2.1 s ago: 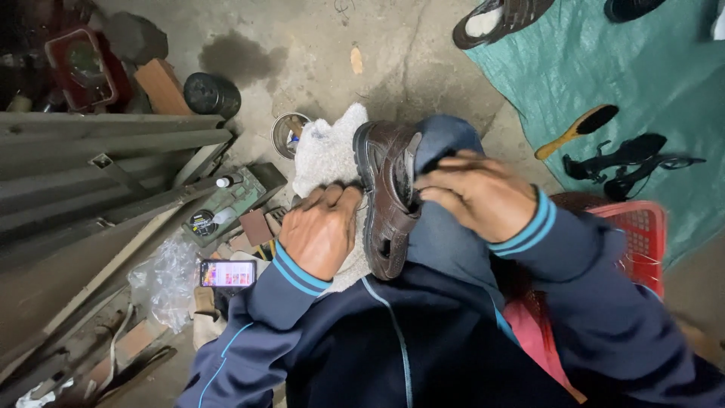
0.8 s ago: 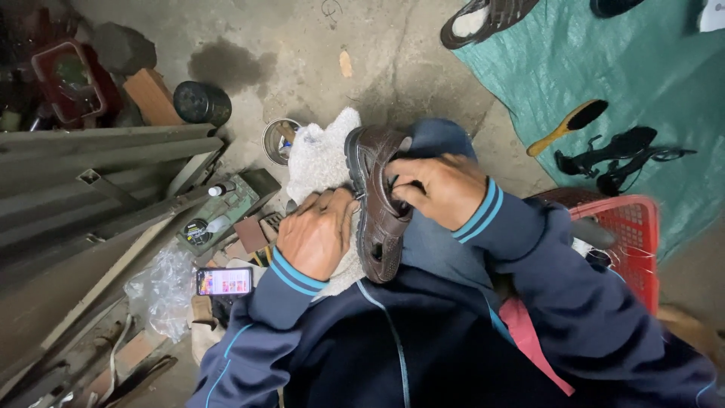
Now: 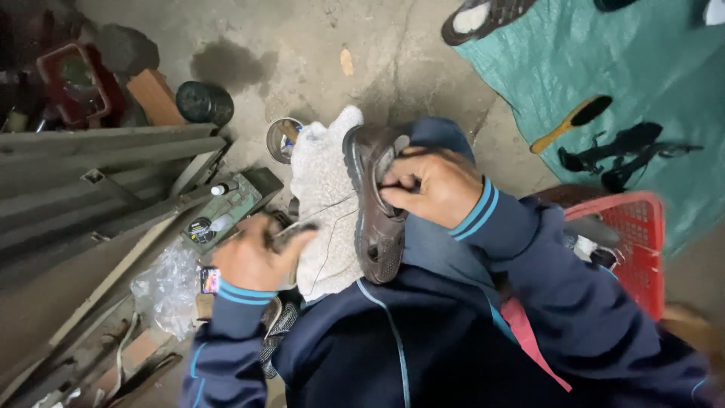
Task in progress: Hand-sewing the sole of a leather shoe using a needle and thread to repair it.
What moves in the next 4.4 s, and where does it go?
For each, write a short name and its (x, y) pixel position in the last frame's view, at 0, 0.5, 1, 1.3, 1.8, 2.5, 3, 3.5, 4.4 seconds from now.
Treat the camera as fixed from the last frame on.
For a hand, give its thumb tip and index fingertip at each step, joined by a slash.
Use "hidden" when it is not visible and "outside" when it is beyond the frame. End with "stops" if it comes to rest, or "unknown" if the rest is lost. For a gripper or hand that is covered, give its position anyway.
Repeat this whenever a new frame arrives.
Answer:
wooden-handled sewing awl: (280, 235) (322, 216) (324, 212) hidden hidden hidden hidden (313, 221) (325, 238)
dark sewing thread: (332, 212) (428, 172) (347, 202) (348, 205) (351, 210) (352, 190) (352, 174) (355, 202) (346, 198)
left hand: (320, 238)/(280, 239) (376, 243)/(325, 210) (346, 202)/(340, 193) (357, 203)/(360, 225) (338, 212)/(336, 250) (359, 228)/(351, 250) (343, 215)/(342, 169) (340, 206)/(336, 214) (338, 231)/(336, 232)
right hand: (384, 192)/(386, 186) (466, 157)/(484, 153) (365, 215)/(380, 179) (369, 206)/(383, 189) (373, 204)/(383, 193) (383, 205)/(396, 191) stops

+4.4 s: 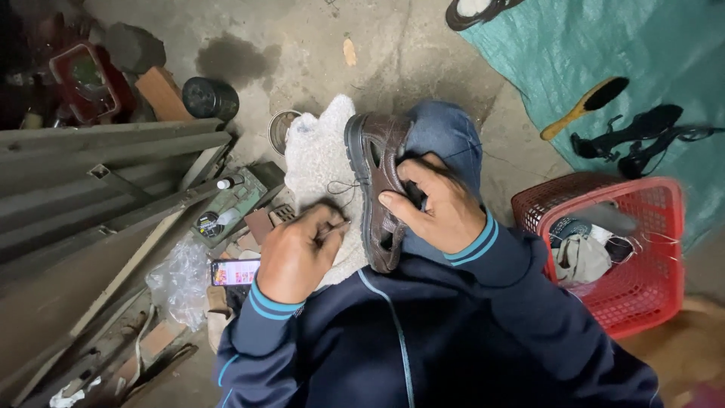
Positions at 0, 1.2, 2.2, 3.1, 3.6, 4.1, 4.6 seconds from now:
wooden-handled sewing awl: (323, 230) hidden (308, 225) hidden hidden (225, 320) hidden
dark sewing thread: (343, 189) (348, 181) (351, 197) (358, 190) (342, 204) (334, 211) (349, 221)
left hand: (336, 223)/(334, 225) (345, 199)/(339, 155) (343, 212)/(341, 222) (350, 198)/(351, 183) (347, 225)/(355, 223) (230, 311)/(220, 309) (214, 378)/(219, 394)
right hand: (383, 195)/(394, 179) (383, 195)/(393, 180) (381, 195)/(393, 176) (380, 194)/(395, 172) (380, 187)/(393, 172) (395, 172)/(389, 178) (407, 164)/(411, 163)

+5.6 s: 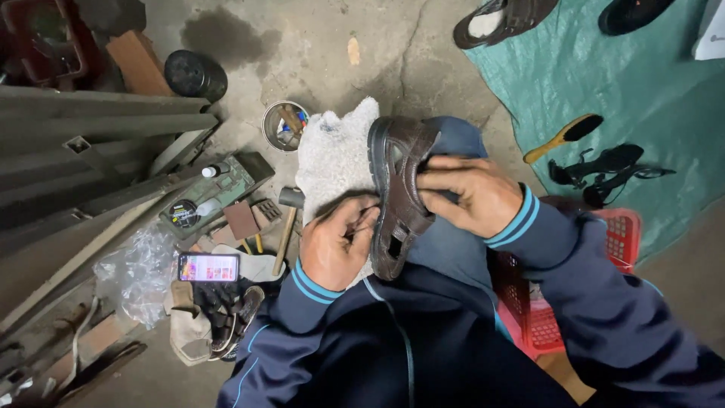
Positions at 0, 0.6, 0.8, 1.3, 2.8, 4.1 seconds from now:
wooden-handled sewing awl: hidden hidden hidden (342, 230) (320, 235) (351, 237)
left hand: (374, 211)/(374, 202) (377, 203)/(381, 209) (380, 202)/(378, 218) (361, 214)/(363, 210) (345, 229)/(340, 217) (365, 250)/(383, 228)
right hand: (417, 189)/(409, 188) (426, 171)/(442, 177) (428, 162)/(447, 172) (431, 181)/(435, 174) (415, 228)/(410, 212) (411, 220)/(403, 198)

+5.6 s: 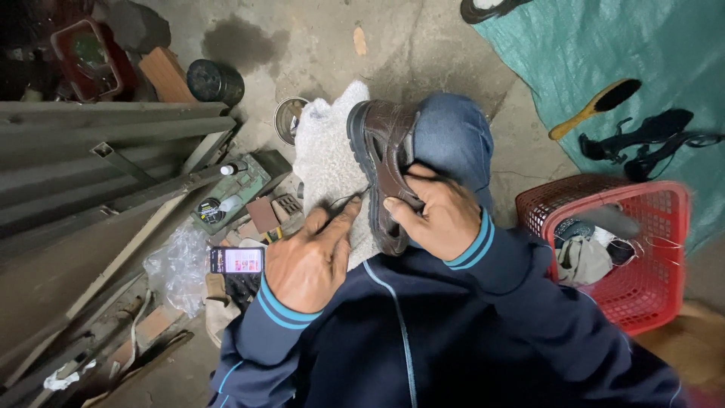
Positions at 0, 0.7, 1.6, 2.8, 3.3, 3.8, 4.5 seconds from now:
wooden-handled sewing awl: (334, 213) (345, 198) (345, 191) (350, 192) (352, 192) (358, 190) (360, 189)
left hand: (340, 229)/(362, 206) (343, 216)/(363, 204) (350, 204)/(376, 180) (343, 203)/(356, 189) (346, 196)/(356, 188) (358, 193)/(364, 188) (363, 189)/(356, 197)
right hand: (387, 197)/(389, 195) (388, 190)/(385, 185) (385, 182)/(384, 179) (472, 146)/(476, 160) (399, 165)/(406, 163) (421, 165)/(411, 163) (410, 181)/(395, 163)

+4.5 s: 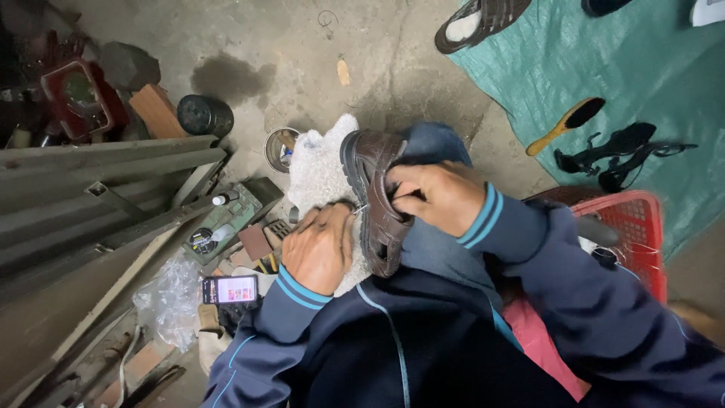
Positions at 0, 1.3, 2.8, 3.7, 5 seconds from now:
wooden-handled sewing awl: (351, 213) (286, 240) (340, 249) (339, 235) (225, 320)
dark sewing thread: hidden (335, 226) hidden hidden (354, 208)
left hand: (353, 214)/(348, 221) (323, 244)/(291, 251) (357, 233)/(348, 251) (350, 228)/(350, 223) (247, 310)/(233, 304)
right hand: (398, 203)/(383, 187) (400, 211)/(359, 201) (367, 215)/(379, 158) (391, 192)/(393, 196) (390, 191)/(403, 185)

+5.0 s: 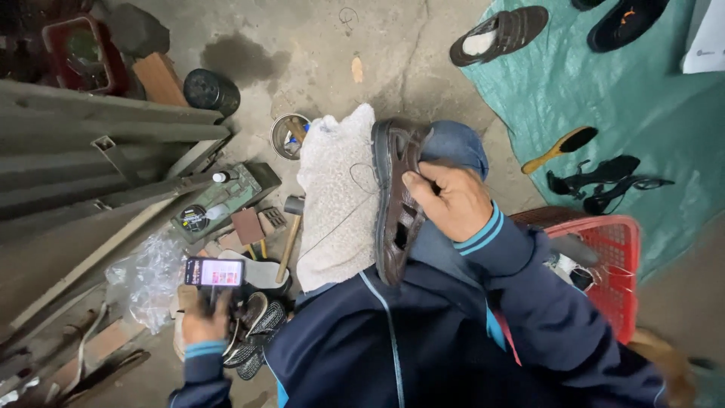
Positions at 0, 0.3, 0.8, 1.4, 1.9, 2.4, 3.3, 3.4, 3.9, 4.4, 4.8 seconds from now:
brown leather sandal: (398, 198) (393, 190) (395, 190) (398, 182) (398, 188) (402, 185) (397, 191) (400, 192) (417, 190) (402, 182) (411, 183)
wooden-handled sewing awl: (208, 301) (322, 242) (351, 228) (347, 226) (354, 233) (360, 235) (339, 230) (340, 235) (361, 237) (324, 220) (343, 236)
dark sewing thread: (352, 204) (361, 186) (362, 177) (436, 175) (363, 233) (369, 234) hidden hidden hidden hidden hidden
left hand: (232, 293)/(218, 287) (344, 223)/(338, 199) (366, 209)/(364, 204) (362, 202)/(370, 199) (365, 210)/(375, 194) (367, 210)/(381, 196) (351, 229)/(356, 212) (347, 243)/(352, 224) (377, 243)/(373, 226) (341, 219)/(338, 219) (344, 252)/(347, 225)
right hand: (409, 180)/(419, 178) (422, 163)/(413, 168) (411, 181)/(415, 177) (498, 136)/(503, 173) (411, 177)/(412, 174) (420, 151)/(453, 171) (391, 214)/(404, 188) (403, 214)/(401, 193) (431, 227)/(420, 207) (410, 209)/(400, 193) (399, 216)/(400, 206)

